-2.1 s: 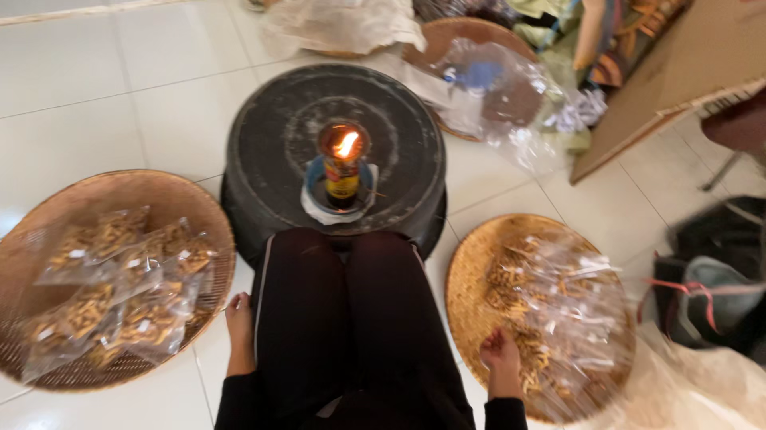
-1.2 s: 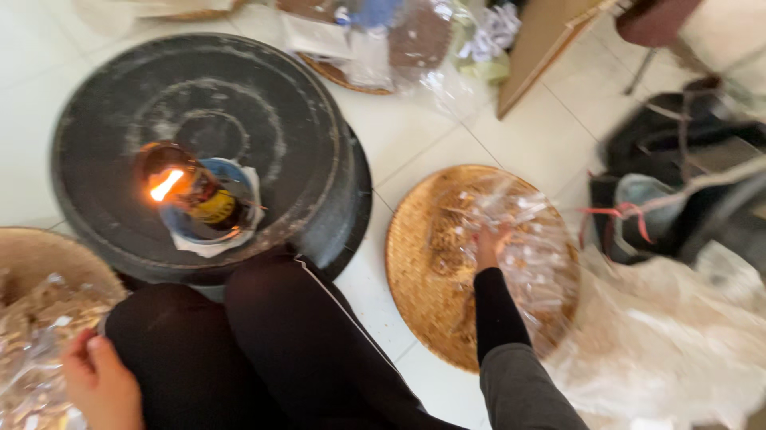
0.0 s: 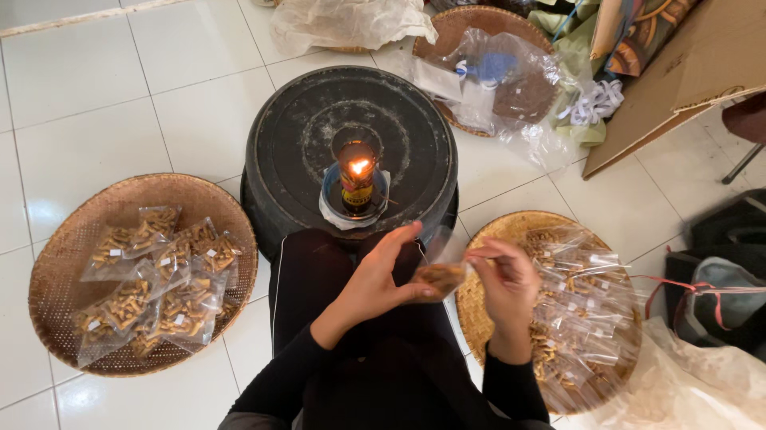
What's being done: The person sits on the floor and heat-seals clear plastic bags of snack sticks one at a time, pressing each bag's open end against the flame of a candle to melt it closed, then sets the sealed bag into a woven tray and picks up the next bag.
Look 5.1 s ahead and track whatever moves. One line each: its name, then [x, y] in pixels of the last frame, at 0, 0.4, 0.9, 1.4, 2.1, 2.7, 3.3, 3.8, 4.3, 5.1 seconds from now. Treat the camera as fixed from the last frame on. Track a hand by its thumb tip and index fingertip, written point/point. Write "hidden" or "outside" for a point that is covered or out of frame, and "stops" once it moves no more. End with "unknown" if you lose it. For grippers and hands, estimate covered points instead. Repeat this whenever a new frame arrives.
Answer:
clear bag of snack sticks: [440, 270] [399, 284] [385, 281] [378, 289] [375, 289] [375, 286] [383, 303] [377, 305] [376, 306] [372, 315]
left hand: [426, 286]/[414, 226] [385, 275]/[393, 272] [361, 271]/[360, 271] [351, 281]/[352, 264] [355, 281]/[351, 271] [358, 270]/[359, 267] [366, 264]/[363, 258] [375, 260]/[372, 260] [369, 261]/[367, 262] [360, 280]/[355, 279]
right hand: [473, 259]/[488, 241] [420, 273]/[415, 266] [418, 252]/[410, 250] [414, 267]/[404, 260] [402, 275]/[400, 260] [401, 267]/[402, 266] [398, 264]/[401, 262] [386, 265]/[383, 259] [377, 260]/[381, 260] [389, 276]/[388, 263]

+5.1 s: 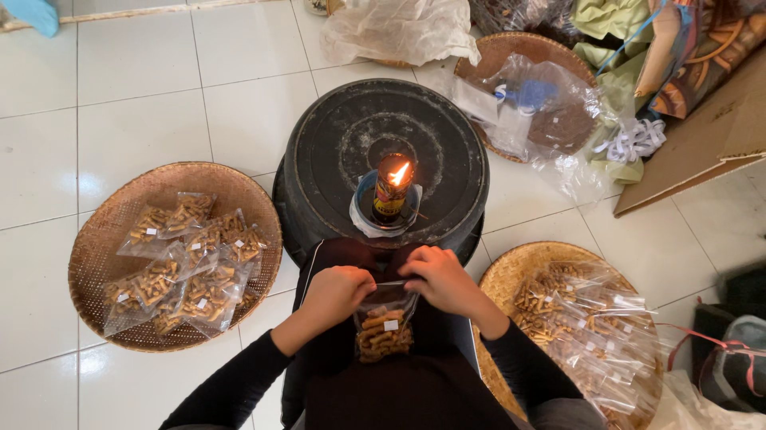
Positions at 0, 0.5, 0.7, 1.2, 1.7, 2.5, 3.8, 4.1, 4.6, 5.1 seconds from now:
clear bag of snack sticks: [384, 325] [379, 327] [377, 329] [375, 331] [374, 333] [378, 321] [372, 285] [373, 271] [374, 254] [376, 251]
left hand: [376, 288]/[371, 287] [368, 295]/[366, 292] [363, 295]/[360, 293] [372, 302]/[368, 300] [363, 304]/[364, 303] [357, 288]/[349, 290] [371, 234]/[369, 233] [369, 218]/[368, 218] [370, 199]/[368, 202] [370, 197]/[370, 199]
right hand: [405, 289]/[405, 275] [401, 292]/[409, 289] [415, 293]/[422, 293] [387, 300]/[386, 298] [387, 306]/[392, 302] [408, 280]/[403, 286] [397, 237]/[387, 237] [397, 221]/[392, 218] [397, 202]/[396, 202] [400, 200]/[418, 209]

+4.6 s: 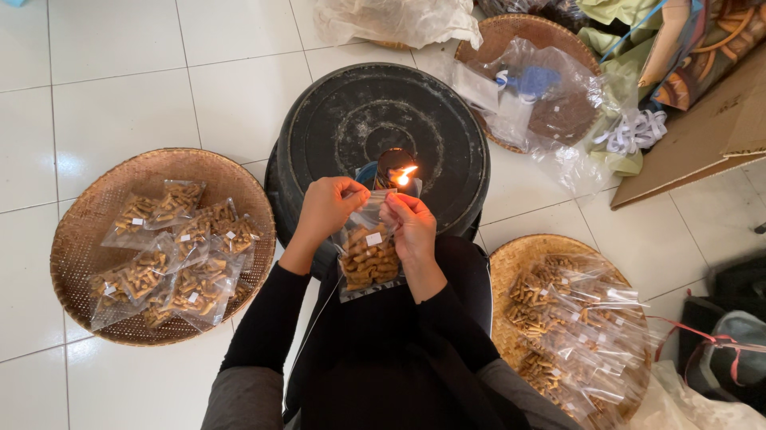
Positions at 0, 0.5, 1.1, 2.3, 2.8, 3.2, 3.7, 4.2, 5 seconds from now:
clear bag of snack sticks: [370, 248] [373, 245] [379, 243] [399, 235] [384, 238] [381, 238] [392, 233] [394, 233] [410, 229]
left hand: [366, 192]/[365, 195] [367, 190]/[367, 192] [372, 189]/[368, 194] [378, 192]/[376, 192] [364, 189]/[360, 192] [356, 190]/[355, 192] [367, 189]/[367, 183] [364, 191]/[356, 170] [377, 189]/[364, 169]
right hand: [394, 195]/[393, 194] [398, 193]/[416, 202] [404, 191]/[423, 200] [426, 184]/[446, 195] [410, 189]/[428, 200] [405, 187]/[423, 199] [419, 182]/[438, 193] [422, 182]/[441, 194] [440, 180]/[459, 193]

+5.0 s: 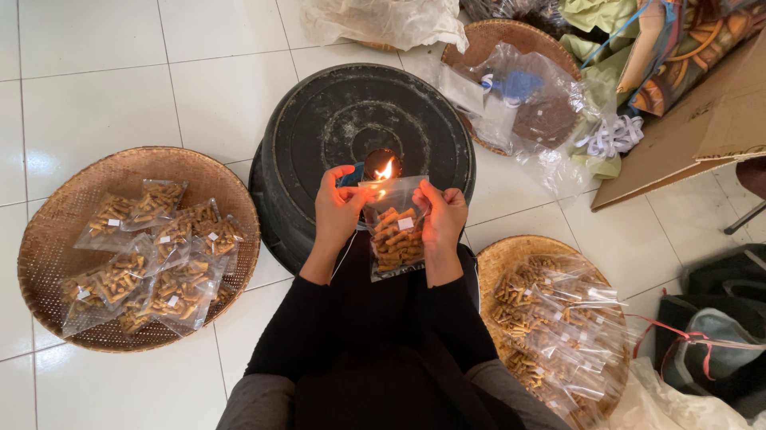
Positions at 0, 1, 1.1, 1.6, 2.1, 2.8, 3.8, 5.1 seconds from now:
clear bag of snack sticks: [397, 231] [413, 228] [416, 228] [417, 229] [407, 227] [381, 231] [381, 229] [413, 226]
left hand: [365, 190]/[352, 170] [383, 189]/[360, 184] [386, 188]/[363, 184] [385, 191]/[363, 189] [370, 192]/[349, 189] [338, 200]/[316, 199] [341, 194]/[319, 193] [385, 186]/[360, 185]
right hand: [427, 182]/[446, 195] [448, 182]/[465, 197] [450, 182]/[468, 197] [450, 181]/[469, 197] [439, 177]/[458, 190] [408, 179]/[428, 190] [410, 177]/[429, 189] [447, 177]/[465, 194]

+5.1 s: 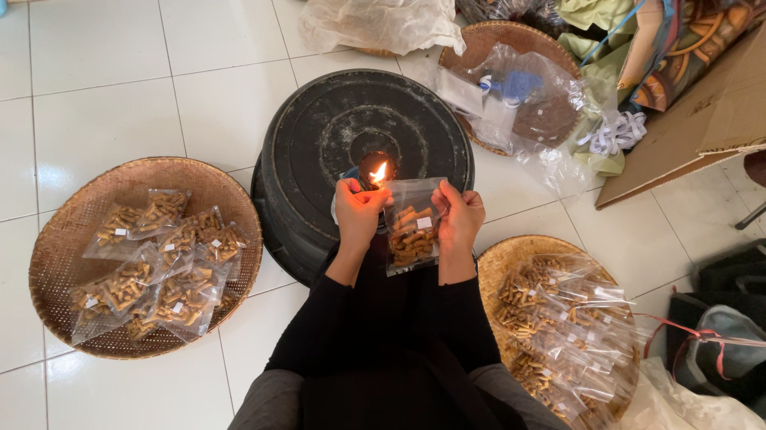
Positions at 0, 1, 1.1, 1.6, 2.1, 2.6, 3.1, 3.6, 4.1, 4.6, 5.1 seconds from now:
clear bag of snack sticks: [413, 228] [377, 235] [374, 235] [362, 251] [367, 276] [370, 274] [363, 279] [373, 281] [369, 283] stops
left hand: [384, 189]/[360, 189] [338, 199]/[315, 198] [334, 200]/[312, 200] [321, 217]/[302, 219] [352, 258]/[332, 261] [343, 258]/[321, 265] [349, 260]/[328, 268] [353, 261]/[331, 262] [348, 259]/[331, 246] [339, 256]/[337, 244] [328, 257]/[329, 246]
right hand: [446, 178]/[464, 194] [406, 178]/[426, 189] [402, 179]/[422, 190] [396, 205]/[413, 214] [378, 265]/[361, 244] [438, 249]/[419, 221] [381, 257]/[350, 241] [391, 259]/[395, 230] [378, 256]/[377, 252] [398, 249]/[400, 246] [411, 255]/[418, 228]

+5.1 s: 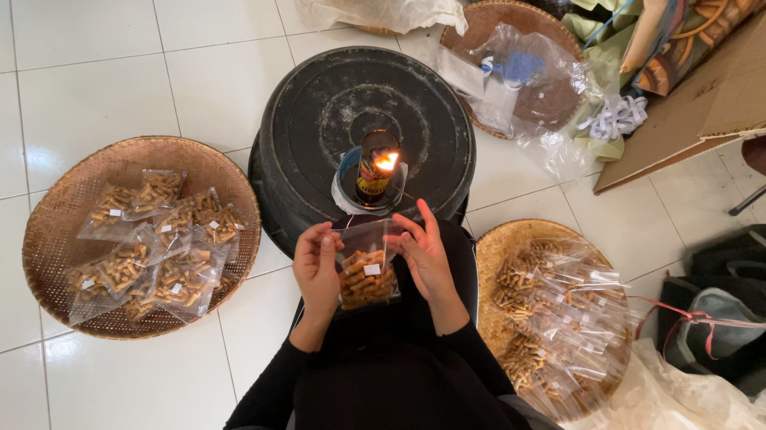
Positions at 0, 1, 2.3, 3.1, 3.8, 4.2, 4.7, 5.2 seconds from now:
clear bag of snack sticks: [366, 268] [207, 268] stops
clear bag of snack sticks: hidden [532, 369] [422, 298] [389, 294] [395, 289] [392, 300] stops
left hand: [328, 239]/[329, 228] [143, 252]/[132, 256] [414, 301]/[419, 250] [365, 279]/[378, 276] [369, 281]/[371, 279] [369, 279]/[371, 278] [360, 277]/[357, 277] [364, 284]/[366, 269]
right hand: [411, 237]/[418, 211] [538, 316]/[540, 319] [462, 321]/[462, 323] [433, 278]/[434, 280] [419, 320]/[444, 253] [415, 299]/[410, 274] [434, 269]/[426, 267] [421, 278]/[417, 263]

